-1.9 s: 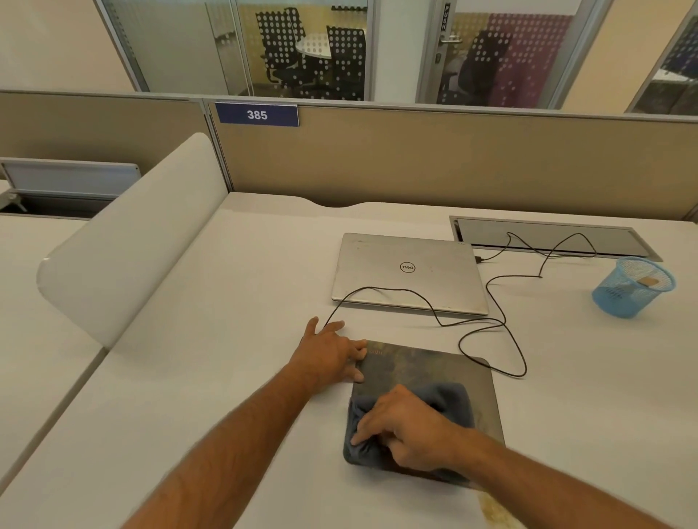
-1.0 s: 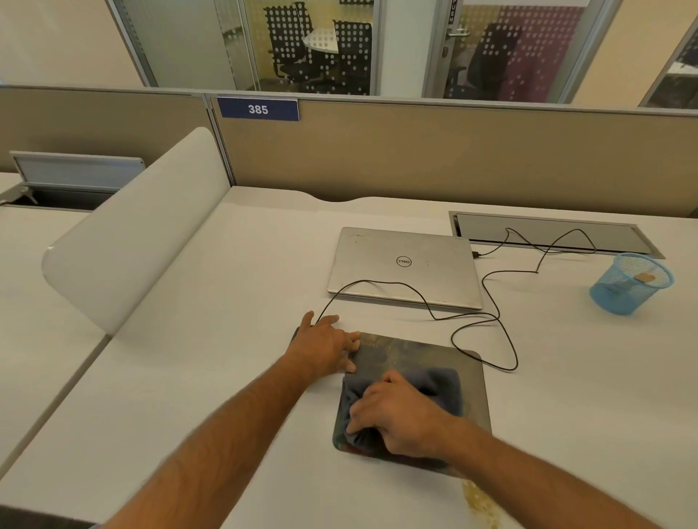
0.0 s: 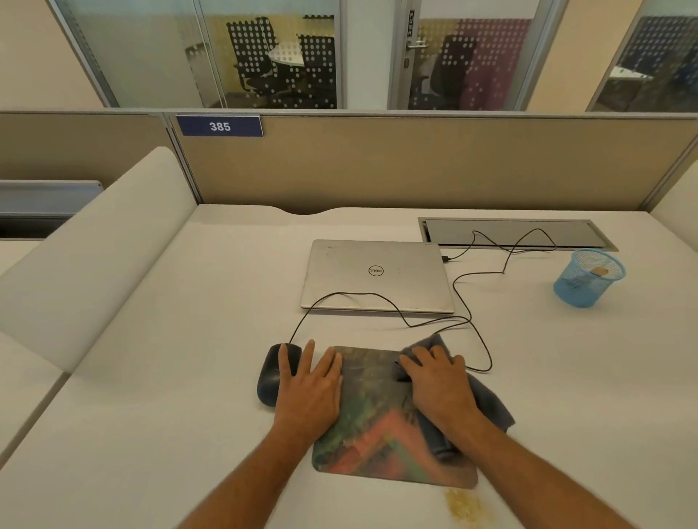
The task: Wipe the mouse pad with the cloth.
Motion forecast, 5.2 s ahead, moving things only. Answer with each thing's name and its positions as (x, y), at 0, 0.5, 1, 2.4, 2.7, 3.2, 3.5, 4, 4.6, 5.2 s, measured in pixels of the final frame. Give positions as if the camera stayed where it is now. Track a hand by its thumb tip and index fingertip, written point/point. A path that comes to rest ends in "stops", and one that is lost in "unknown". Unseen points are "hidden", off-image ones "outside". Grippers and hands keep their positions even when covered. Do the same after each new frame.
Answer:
dark grey cloth: (453, 397) (427, 382) (446, 395) (426, 410) (511, 433) (403, 440) (458, 443) (455, 456) (523, 503) outside
left hand: (340, 380)/(334, 355) (336, 383)/(330, 354) (332, 386)/(324, 369) (334, 381)/(327, 353) stops
right hand: (415, 375)/(402, 351) (391, 371)/(370, 349) (405, 386)/(391, 357) (385, 424)/(356, 417) (469, 435)/(438, 434) (355, 457)/(333, 443) (419, 459)/(390, 453) (412, 461)/(381, 457) (474, 513)/(433, 499) outside/(442, 520)

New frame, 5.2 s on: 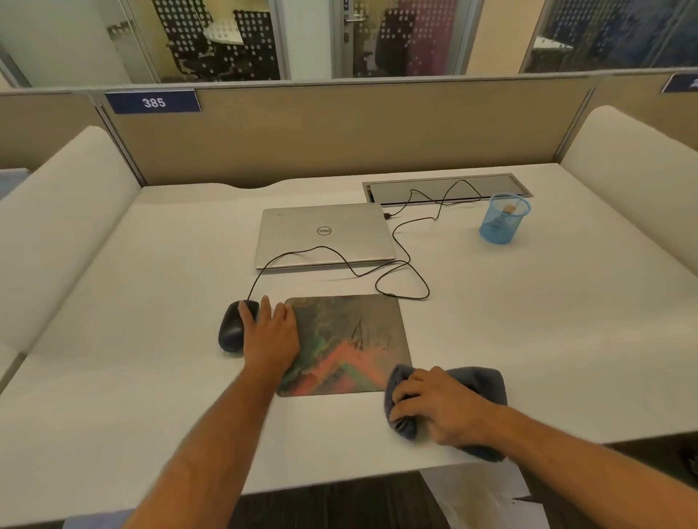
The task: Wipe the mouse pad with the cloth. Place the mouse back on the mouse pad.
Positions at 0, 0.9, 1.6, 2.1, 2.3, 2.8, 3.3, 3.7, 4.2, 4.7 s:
dark grey cloth: (452, 409) (623, 513) (559, 349) (528, 321) (549, 310) (575, 306) stops
left hand: (286, 323)/(286, 306) (386, 340)/(376, 319) (518, 324)/(510, 312) (498, 296)/(491, 283) (517, 310)/(506, 285) (540, 306)/(524, 288) (517, 284)/(490, 263) (420, 267)/(401, 252) (323, 309)/(289, 296) (319, 323)/(287, 307)
right hand: (421, 420)/(386, 415) (612, 487)/(574, 501) (554, 319)/(530, 302) (536, 315)/(527, 302) (556, 305)/(546, 292) (580, 301)/(574, 293) (547, 264)/(562, 249) (432, 272)/(442, 261) (390, 306)/(405, 309) (389, 332)/(393, 325)

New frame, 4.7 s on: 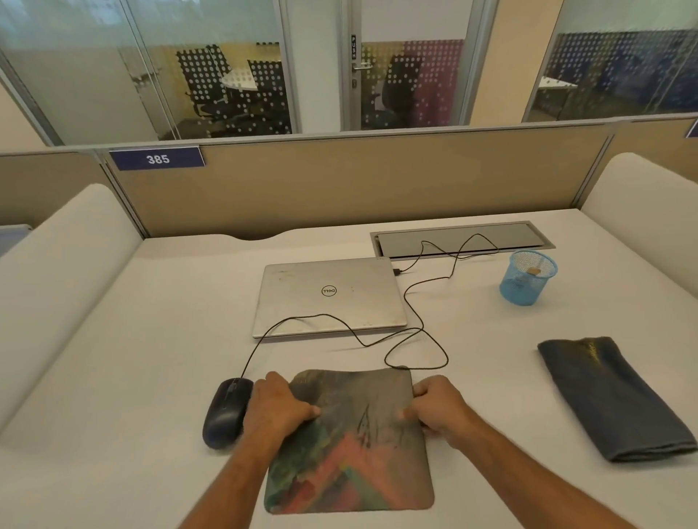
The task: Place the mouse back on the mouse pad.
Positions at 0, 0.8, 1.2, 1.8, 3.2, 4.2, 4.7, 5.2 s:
multicoloured mouse pad: (351, 438) (464, 422) (483, 414) stops
black wired mouse: (227, 412) (227, 412) (227, 412) (227, 412) (231, 407) (331, 352) (441, 323) (469, 332)
black mouse cable: (409, 329) (409, 329) (409, 329) (409, 329) (409, 329) (413, 332) (422, 299) (440, 329)
left hand: (320, 410)/(285, 388) (396, 390)/(387, 362) (415, 387)/(397, 352) (423, 387)/(395, 346) (190, 392)/(185, 370) (219, 375)/(208, 365) (353, 362)/(341, 344) (404, 357)/(404, 362)
right hand: (402, 423)/(407, 414) (525, 391)/(513, 385) (545, 383)/(536, 380) (534, 369)/(528, 358) (194, 436)/(210, 388) (316, 367)/(312, 334) (426, 337)/(430, 307) (460, 342)/(463, 313)

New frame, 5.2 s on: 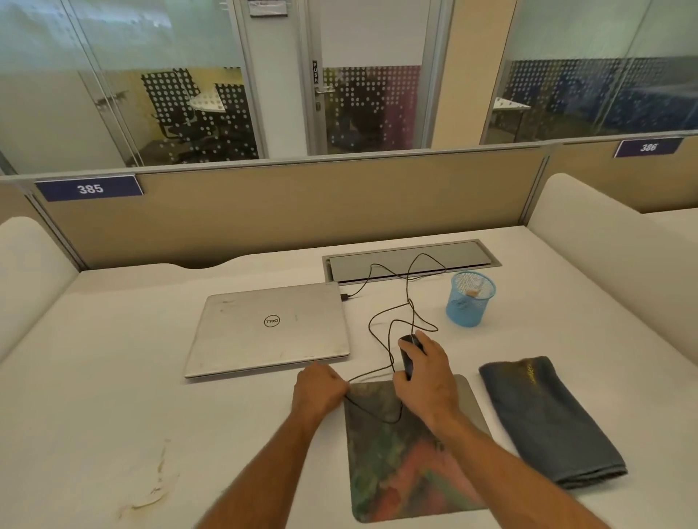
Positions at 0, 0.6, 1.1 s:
black wired mouse: (412, 358) (412, 376) (407, 406)
black mouse cable: (387, 354) (375, 323) (369, 331)
left hand: (342, 391)/(342, 395) (331, 300)/(333, 298) (322, 309)/(322, 305)
right hand: (398, 371)/(402, 340) (398, 387)/(401, 354) (389, 418)/(390, 388)

